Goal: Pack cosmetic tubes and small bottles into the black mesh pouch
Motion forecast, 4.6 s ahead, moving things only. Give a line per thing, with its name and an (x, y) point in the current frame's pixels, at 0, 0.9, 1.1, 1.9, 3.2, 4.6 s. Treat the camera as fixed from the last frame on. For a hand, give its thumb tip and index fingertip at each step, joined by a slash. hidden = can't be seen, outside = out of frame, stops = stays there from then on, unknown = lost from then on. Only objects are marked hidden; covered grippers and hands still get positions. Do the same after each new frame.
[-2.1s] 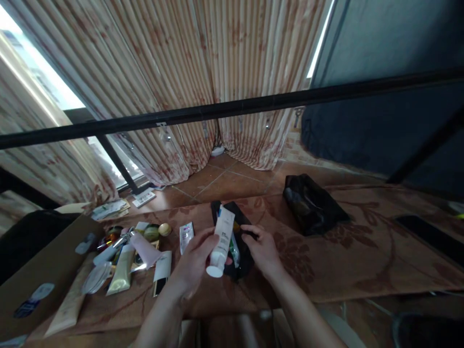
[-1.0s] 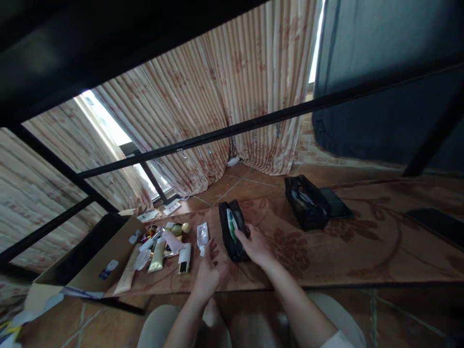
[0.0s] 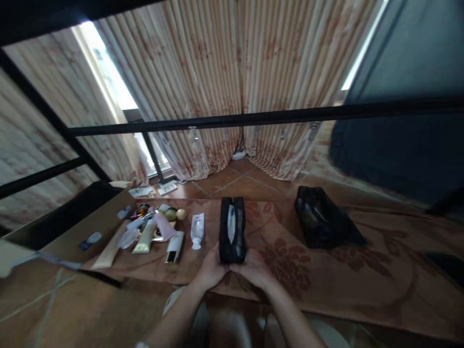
white cosmetic tube: (231, 223) (233, 227) (232, 228) (230, 233) hidden (234, 230)
black mesh pouch: (232, 230) (234, 234) (233, 234) (231, 235) (224, 236) (231, 229)
left hand: (233, 268)/(233, 244) (224, 272)/(228, 248) (223, 268)/(225, 251) (225, 274)/(229, 255) (215, 268)/(220, 265) (230, 261)/(232, 250)
right hand: (232, 267)/(232, 249) (230, 271)/(235, 262) (229, 279)/(239, 266) (225, 271)/(228, 272) (218, 264)/(218, 264) (238, 264)/(238, 261)

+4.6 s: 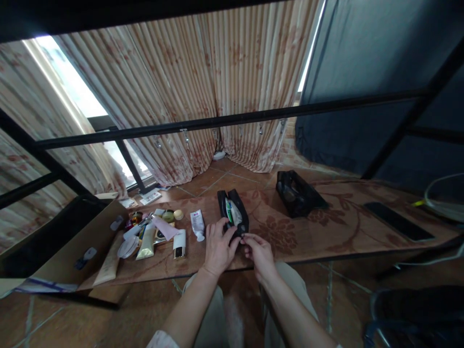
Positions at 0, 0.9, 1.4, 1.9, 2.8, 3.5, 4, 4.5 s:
left hand: (236, 237)/(237, 229) (238, 227)/(239, 231) (239, 227)/(238, 230) (238, 222)/(237, 226) (239, 225)/(238, 231) (234, 208)/(233, 213) (224, 243)/(222, 221) (233, 253)/(231, 224)
right hand: (244, 237)/(242, 236) (235, 236)/(238, 242) (237, 237)/(237, 246) (238, 235)/(239, 245) (236, 235)/(236, 242) (235, 237)/(235, 243) (250, 227)/(250, 225) (236, 237)/(237, 233)

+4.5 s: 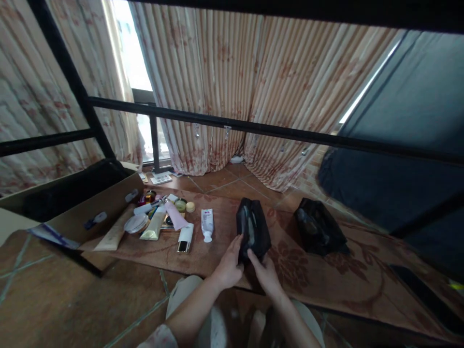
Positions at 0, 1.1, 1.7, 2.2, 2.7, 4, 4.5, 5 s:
black mesh pouch: (252, 229) (265, 232) (239, 227) (226, 224) (252, 228) (248, 228) stops
left hand: (241, 268)/(246, 236) (249, 269)/(251, 245) (241, 259)/(237, 237) (231, 252)/(229, 243) (241, 259)/(241, 232) (241, 259)/(244, 236) stops
right hand: (250, 252)/(250, 247) (274, 249)/(269, 251) (244, 260)/(244, 244) (231, 256)/(229, 237) (252, 262)/(254, 248) stops

